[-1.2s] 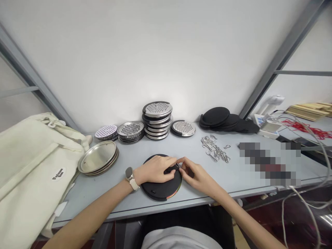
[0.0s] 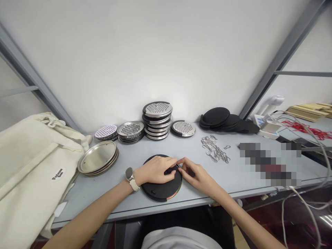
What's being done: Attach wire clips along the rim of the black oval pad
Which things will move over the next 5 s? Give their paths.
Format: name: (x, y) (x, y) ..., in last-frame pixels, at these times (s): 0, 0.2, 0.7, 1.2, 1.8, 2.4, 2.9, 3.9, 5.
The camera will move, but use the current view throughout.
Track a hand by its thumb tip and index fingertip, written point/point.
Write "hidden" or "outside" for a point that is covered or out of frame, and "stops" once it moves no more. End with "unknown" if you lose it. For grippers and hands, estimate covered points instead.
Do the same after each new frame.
left hand: (175, 172)/(172, 171) (174, 171)/(172, 170) (175, 172)/(173, 171) (175, 172)/(174, 170) (174, 172)/(176, 169) (174, 172)/(175, 171) (175, 171)/(177, 167) (177, 172)/(179, 168) (178, 173)/(175, 168)
right hand: (181, 170)/(177, 167) (181, 170)/(177, 167) (181, 170)/(178, 168) (180, 170)/(178, 168) (180, 169)/(181, 168) (182, 171)/(185, 174) (183, 168)/(186, 175) (182, 168)/(186, 174) (180, 167)/(185, 177)

